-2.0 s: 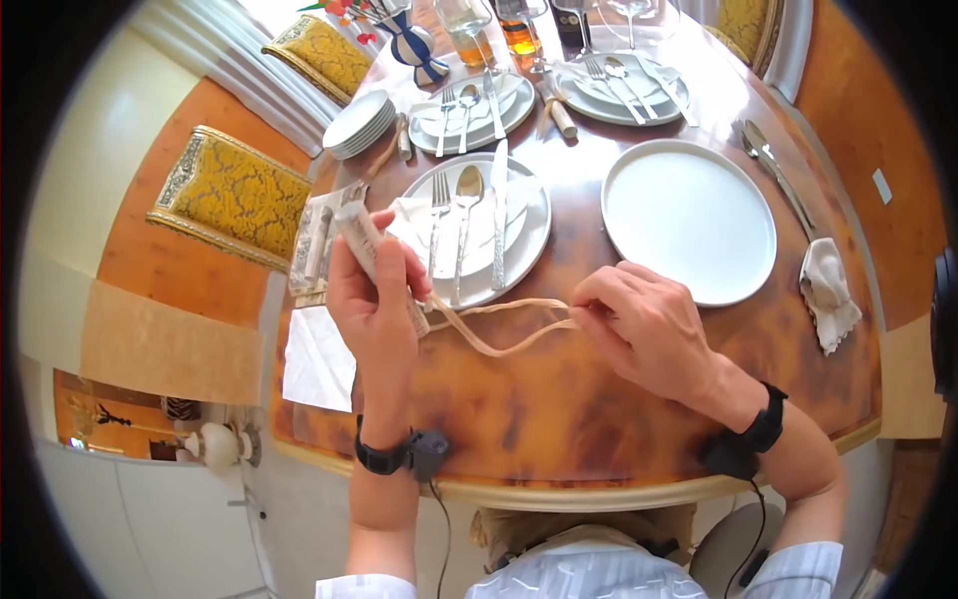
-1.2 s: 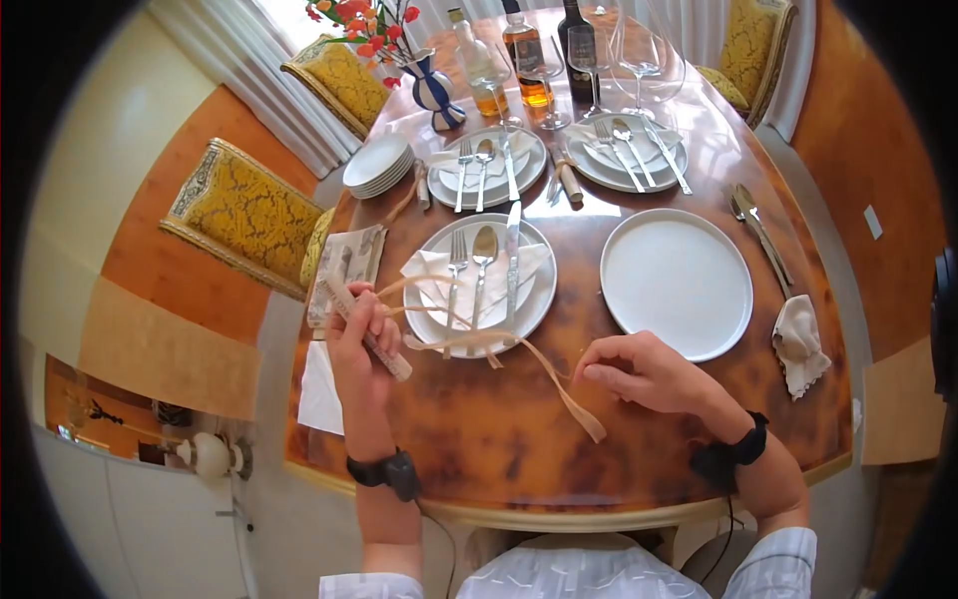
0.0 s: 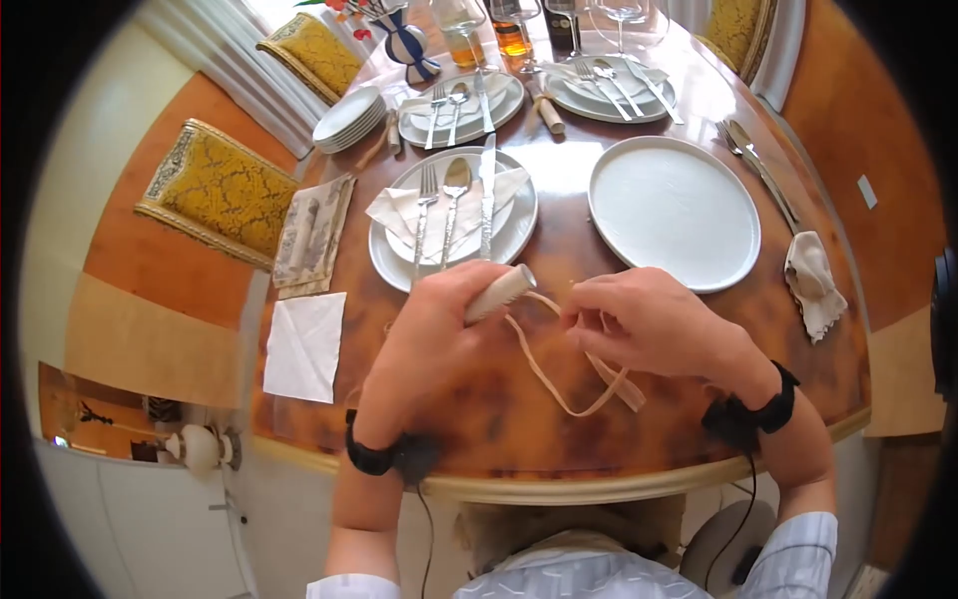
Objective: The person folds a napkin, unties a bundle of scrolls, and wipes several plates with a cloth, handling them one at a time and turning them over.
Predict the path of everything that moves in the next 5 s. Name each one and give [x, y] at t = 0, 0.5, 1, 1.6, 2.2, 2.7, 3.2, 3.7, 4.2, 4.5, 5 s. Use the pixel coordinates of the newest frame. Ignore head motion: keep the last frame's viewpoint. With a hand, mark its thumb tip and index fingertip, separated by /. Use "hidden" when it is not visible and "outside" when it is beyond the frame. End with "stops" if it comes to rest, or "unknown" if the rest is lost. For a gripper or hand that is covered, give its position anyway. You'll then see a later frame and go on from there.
rolled paper scroll: [494, 297] [507, 319] [513, 319] [502, 330] [459, 256] [435, 250] [468, 299] [488, 285] [520, 281] [407, 228] [329, 216]
tan raffia strands: [557, 367] [541, 345] [543, 331] [548, 332] [510, 357] stops
left hand: [509, 315]/[515, 289] [494, 336]/[500, 315] [516, 347]/[509, 315] [497, 350]/[496, 329] [464, 257]/[474, 252] [427, 230]/[438, 207] [477, 271]/[487, 226] [491, 269]/[504, 248] [510, 264]/[538, 256] [403, 215]/[420, 212] [326, 212]/[327, 199]
right hand: [582, 339]/[583, 326] [584, 384]/[594, 357] [574, 336]/[581, 318] [574, 324]/[574, 317] [582, 310]/[593, 305] [588, 311]/[596, 304] [560, 331]/[562, 312] [548, 320]/[537, 301] [551, 315]/[537, 317] [534, 393]/[527, 381] [537, 411]/[533, 398]

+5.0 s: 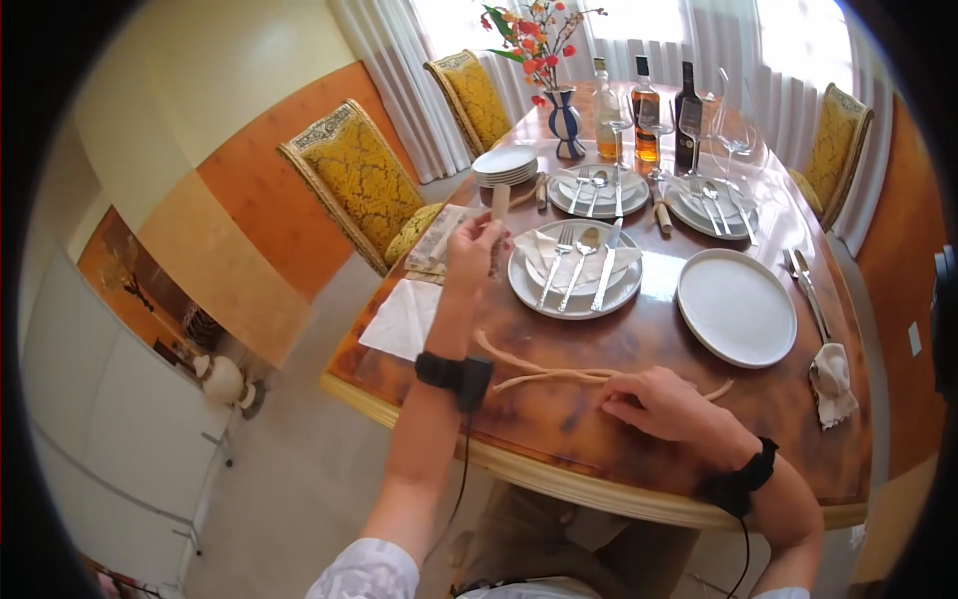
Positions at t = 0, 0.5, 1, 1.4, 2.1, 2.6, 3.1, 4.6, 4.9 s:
rolled paper scroll: [497, 228] [507, 239] [472, 215] [453, 235] hidden hidden hidden [472, 240] [472, 240]
rolled paper scroll: [542, 192] [542, 192] [542, 192] [542, 192] [542, 192] [539, 190] [548, 177] [639, 296] [632, 294]
tan raffia ribbon: [525, 195] [525, 195] [525, 195] [525, 195] [525, 195] [530, 195] [536, 194] [631, 318] [615, 343]
left hand: [498, 223]/[498, 215] [513, 230]/[518, 232] [488, 216]/[482, 213] [451, 224]/[441, 222] [511, 196]/[504, 195] [536, 199]/[529, 200] [533, 197]/[534, 185] [611, 322]/[637, 320] [612, 316]/[625, 323]
right hand: [610, 409]/[608, 402] [610, 408]/[609, 402] [605, 409]/[604, 405] [602, 403]/[602, 401] [605, 401]/[603, 398] [609, 399]/[606, 395] [611, 394]/[607, 380] [640, 342]/[638, 343] [633, 358]/[631, 364]

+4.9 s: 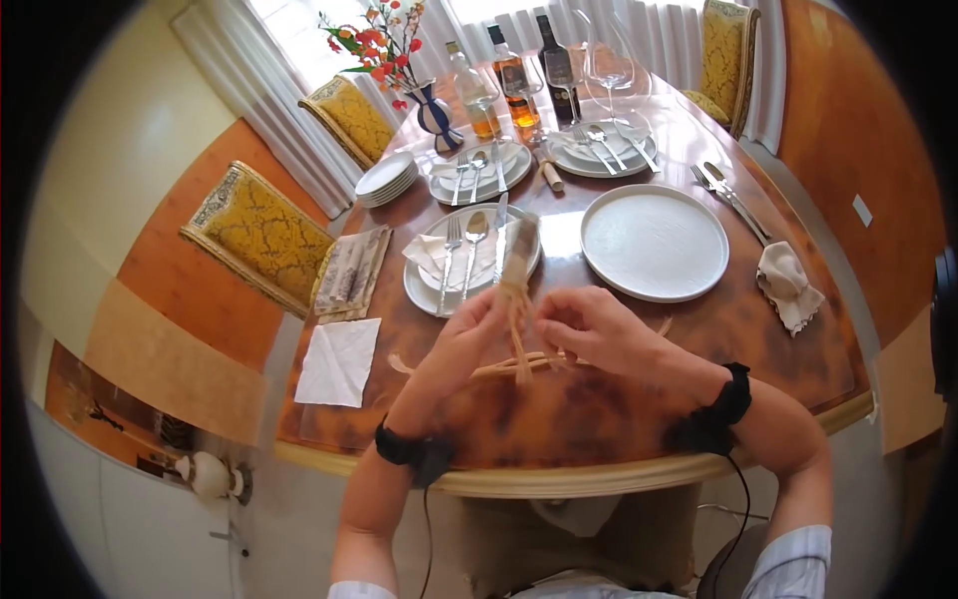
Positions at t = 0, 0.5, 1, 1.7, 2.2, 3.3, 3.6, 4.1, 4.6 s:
rolled paper scroll: [516, 270] [389, 245] [319, 259] [342, 261] [343, 259] [342, 272] stops
tan raffia ribbon: [518, 326] [562, 411] [547, 388] [532, 387] [530, 388] [521, 330] [440, 345] stops
left hand: [503, 300]/[523, 301] [396, 258]/[404, 254] [327, 262]/[337, 260] [354, 266]/[339, 272] [356, 269]/[342, 275] [458, 337]/[454, 319] [535, 324]/[536, 315] [538, 318]/[537, 313] [544, 338]/[539, 336]
right hand: [539, 337]/[541, 343] [606, 363]/[618, 366] [584, 306]/[594, 305] [587, 313]/[594, 309] [586, 315]/[592, 313] [589, 303]/[600, 300] [579, 290]/[585, 288] [574, 287]/[580, 281] [605, 236]/[607, 235]

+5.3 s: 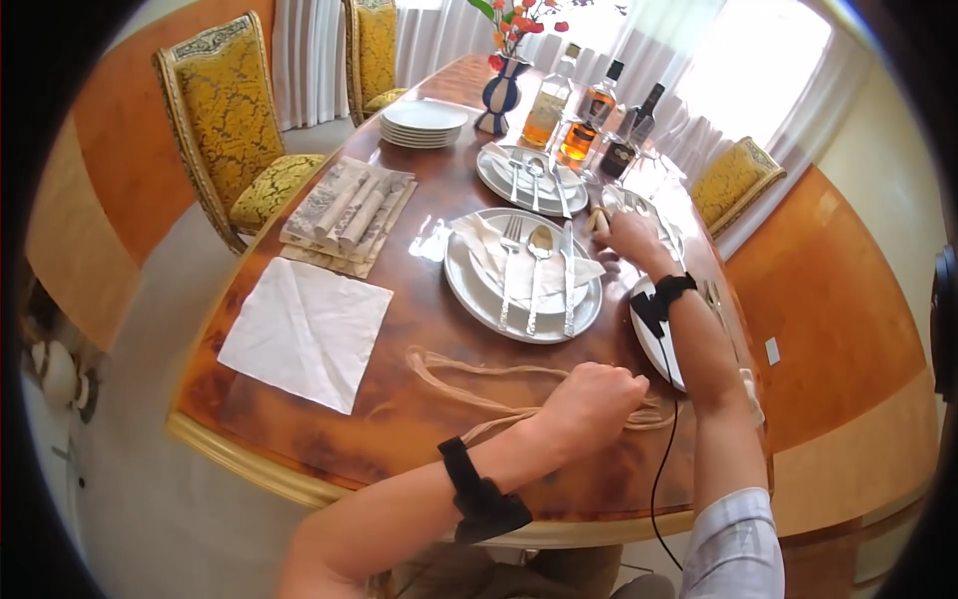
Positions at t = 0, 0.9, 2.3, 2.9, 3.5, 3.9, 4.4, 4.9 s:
rolled paper scroll: [599, 222] [660, 365] [634, 277] [564, 206] [321, 190] [334, 194] [345, 197] [345, 197]
tan raffia ribbon: [594, 213] [645, 365] [722, 268] [616, 420] [610, 427] [615, 423] [652, 425] [591, 372]
left hand: [621, 404]/[622, 398] [664, 379]/[658, 390] [624, 311]/[619, 304] [555, 240]/[553, 244] [309, 195]/[294, 196] [311, 202]/[302, 202] [643, 391]/[645, 366] [514, 356]/[513, 348]
right hand: [604, 235]/[615, 233] [699, 343]/[704, 317] [777, 320]/[750, 333] [655, 412]/[657, 413] [649, 418]/[651, 416] [654, 413]/[659, 414] [696, 405]/[688, 410] [686, 378]/[685, 381]

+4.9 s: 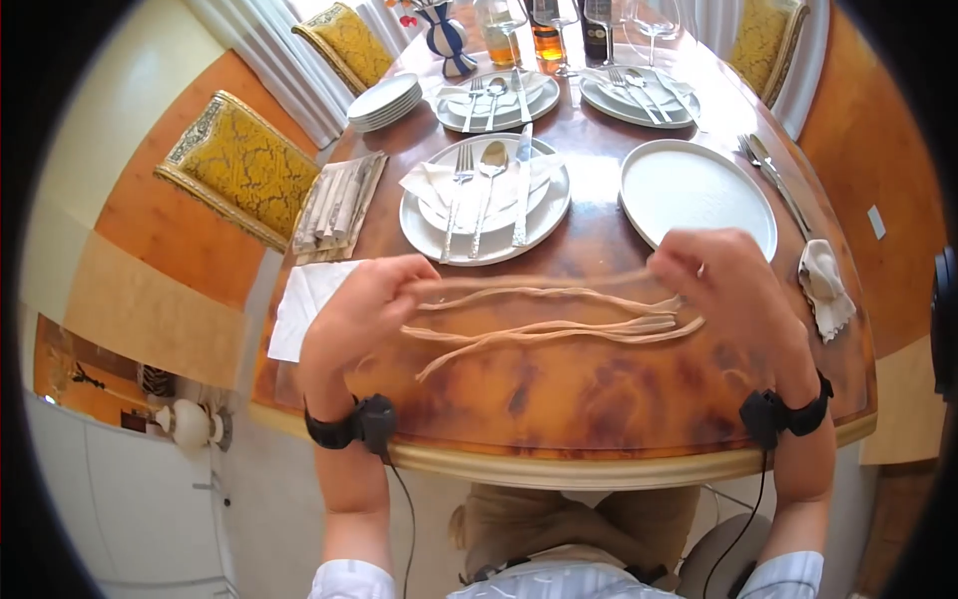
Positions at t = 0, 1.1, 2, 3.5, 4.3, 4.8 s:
tan raffia strands: [551, 329] [530, 321] [607, 339] [570, 313] [598, 311] [591, 339]
tan raffia ribbon: [542, 292] [530, 314] hidden hidden hidden hidden
tan raffia ribbon: [546, 280] [530, 316] hidden hidden hidden hidden
left hand: [431, 287]/[438, 279] [523, 342]/[517, 339] [568, 328]/[555, 340] [559, 271]/[549, 263] [564, 292]/[563, 278] [561, 299]/[565, 262]
right hand: [661, 263]/[673, 267] [596, 348]/[598, 326] [628, 327]/[626, 260] [662, 251]/[670, 249] [644, 276]/[651, 263] [631, 333]/[625, 270]

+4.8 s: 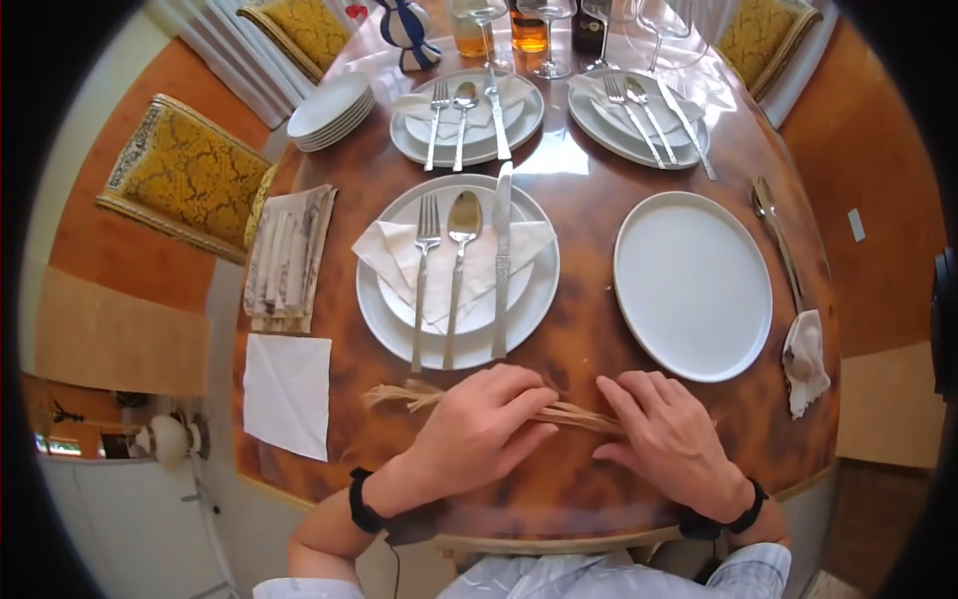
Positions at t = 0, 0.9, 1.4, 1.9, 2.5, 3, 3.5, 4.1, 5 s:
tan raffia strands: [569, 415] [561, 410] [568, 414] [547, 395] stops
left hand: [545, 430]/[552, 398] [529, 449]/[513, 433] [530, 448]/[505, 429] [527, 439]/[514, 427] [422, 314]/[416, 309] [402, 300]/[396, 293] [388, 284]/[375, 273] [357, 288]/[357, 286] [370, 284]/[368, 283]
right hand: [611, 450]/[613, 392] [617, 432]/[638, 420] [639, 429]/[658, 414] [669, 412]/[685, 406] outside unknown

